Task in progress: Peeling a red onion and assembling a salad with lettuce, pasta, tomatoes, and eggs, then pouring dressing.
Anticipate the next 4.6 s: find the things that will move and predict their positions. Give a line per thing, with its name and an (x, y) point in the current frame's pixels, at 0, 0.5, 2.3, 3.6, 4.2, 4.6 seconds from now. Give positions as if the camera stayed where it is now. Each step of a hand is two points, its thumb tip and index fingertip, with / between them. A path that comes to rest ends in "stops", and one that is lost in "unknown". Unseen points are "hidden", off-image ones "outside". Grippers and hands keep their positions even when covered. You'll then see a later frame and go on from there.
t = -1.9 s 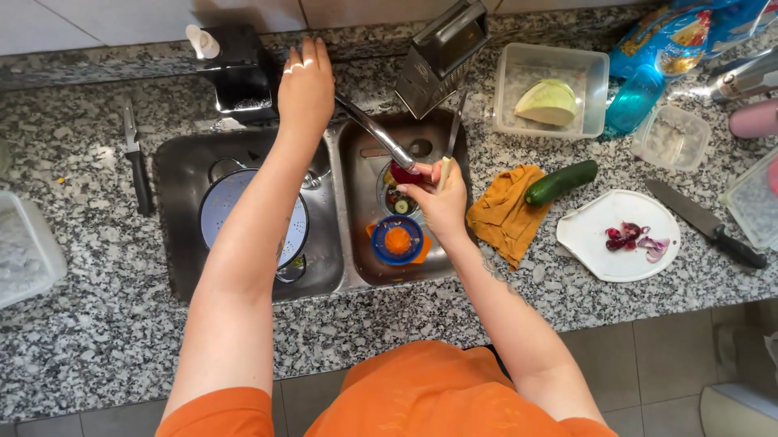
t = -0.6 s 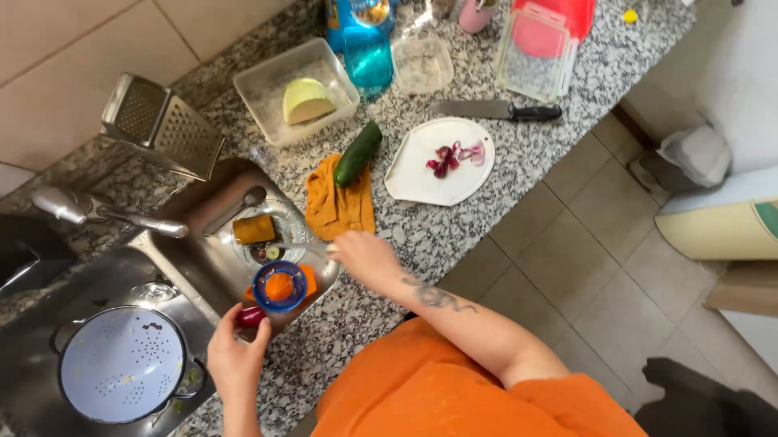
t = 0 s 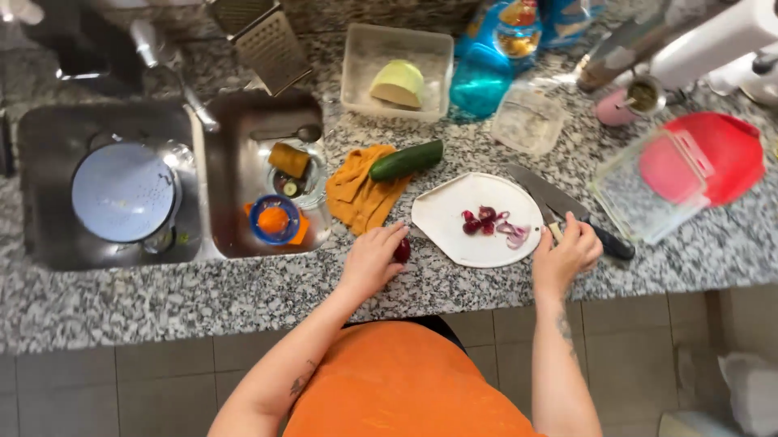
left hand: (398, 269)/(406, 228) (356, 226)/(358, 195) outside outside unknown
right hand: (547, 232)/(567, 218) (361, 210)/(359, 187) outside outside outside outside

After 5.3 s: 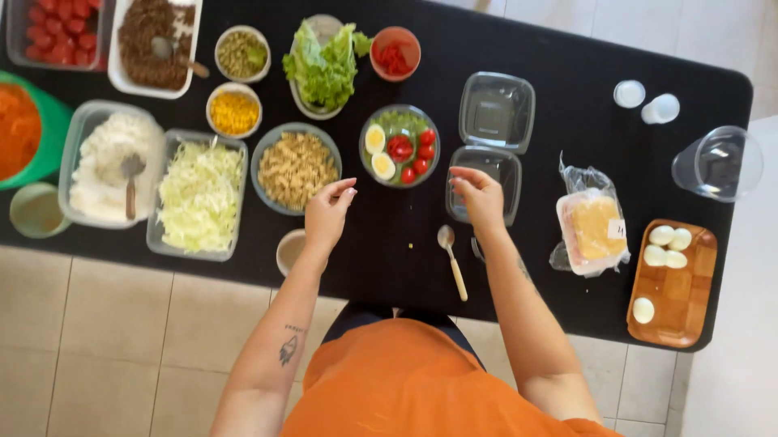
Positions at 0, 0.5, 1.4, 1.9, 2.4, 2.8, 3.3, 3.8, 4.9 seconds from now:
clear topping tray with eggs and tomatoes: (400, 147) (400, 146) (401, 146) (400, 146) (400, 146) (402, 142) (400, 139) (382, 223) (376, 229)
left hand: (352, 191)/(354, 181) (361, 155)/(362, 145) (363, 155)/(362, 145) (361, 151)/(359, 146) (370, 155)/(362, 147) (369, 149)/(362, 143) (361, 148)/(354, 144) (347, 244)/(333, 232) (355, 261)/(339, 235)
right hand: (456, 183)/(453, 170) (447, 158)/(442, 145) (440, 153)/(440, 148) (438, 151)/(438, 147) (432, 152)/(436, 146) (433, 147)/(437, 143) (437, 146)/(441, 142) (421, 227)/(422, 220) (410, 235)/(409, 226)

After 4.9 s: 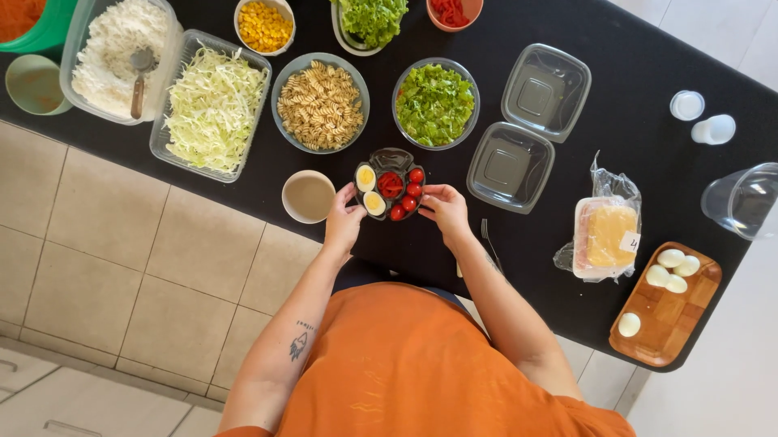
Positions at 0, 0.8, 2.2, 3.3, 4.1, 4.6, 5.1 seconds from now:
clear topping tray with eggs and tomatoes: (390, 186) (388, 183) (388, 183) (388, 183) (397, 193) (420, 179) (413, 174)
chopped lettuce: (435, 104) (435, 104) (435, 121) (439, 98) stops
left hand: (363, 213)/(351, 184) (368, 181)/(374, 158) (403, 137)/(447, 69) (335, 139)/(333, 148) (378, 195)/(358, 182) (375, 158)/(385, 152) (350, 135)/(405, 125)
right hand: (424, 199)/(425, 190) (455, 154)/(461, 141) (448, 158)/(461, 78) (492, 180)/(513, 176) (433, 196)/(431, 183) (468, 181)/(464, 162) (468, 183)/(465, 157)

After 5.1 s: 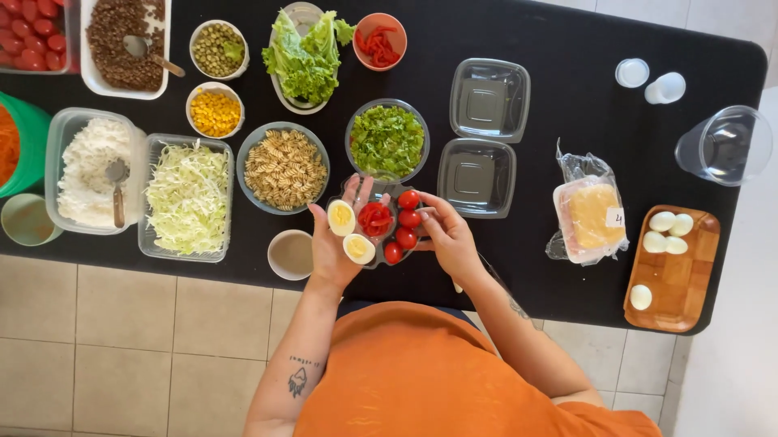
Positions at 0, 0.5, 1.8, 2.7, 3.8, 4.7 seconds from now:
clear topping tray with eggs and tomatoes: (374, 220) (389, 213) (387, 136) (359, 204) stops
left hand: (304, 203)/(355, 177) (334, 204)/(340, 201) (350, 140)/(347, 123) (327, 223)/(313, 204) (359, 195)/(371, 124) (361, 184)/(379, 129)
right hand: (427, 215)/(418, 192) (437, 209)/(431, 188) (426, 140)/(427, 136) (401, 202)/(401, 195) (400, 196)/(394, 114) (404, 195)/(397, 128)

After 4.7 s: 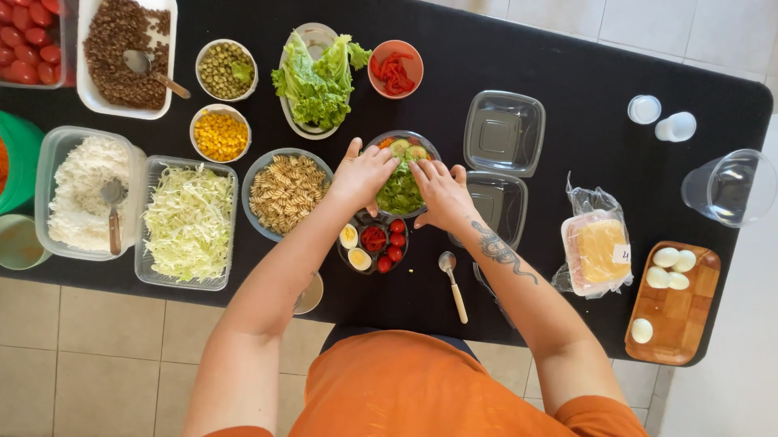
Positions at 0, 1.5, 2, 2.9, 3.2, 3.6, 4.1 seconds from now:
left hand: (372, 217)/(394, 162) (384, 183)/(381, 181) (370, 180)/(372, 169) (350, 174)/(354, 163) (364, 178)/(366, 173) (366, 175)/(366, 179) (390, 228)/(390, 170)

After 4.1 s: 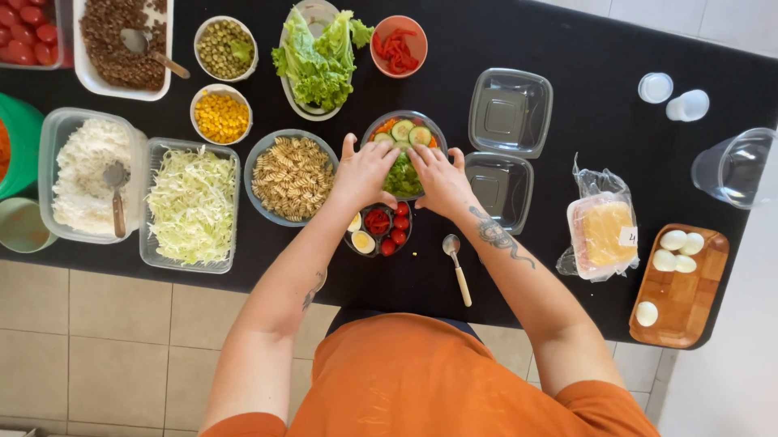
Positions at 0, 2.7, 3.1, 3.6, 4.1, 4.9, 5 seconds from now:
small translucent plastic cup: (690, 104) (770, 116) outside (547, 393) outside outside outside
right hand: (419, 211)/(411, 149) (711, 125)/(722, 90) (733, 117)/(739, 81) (552, 375)/(524, 367) outside outside outside

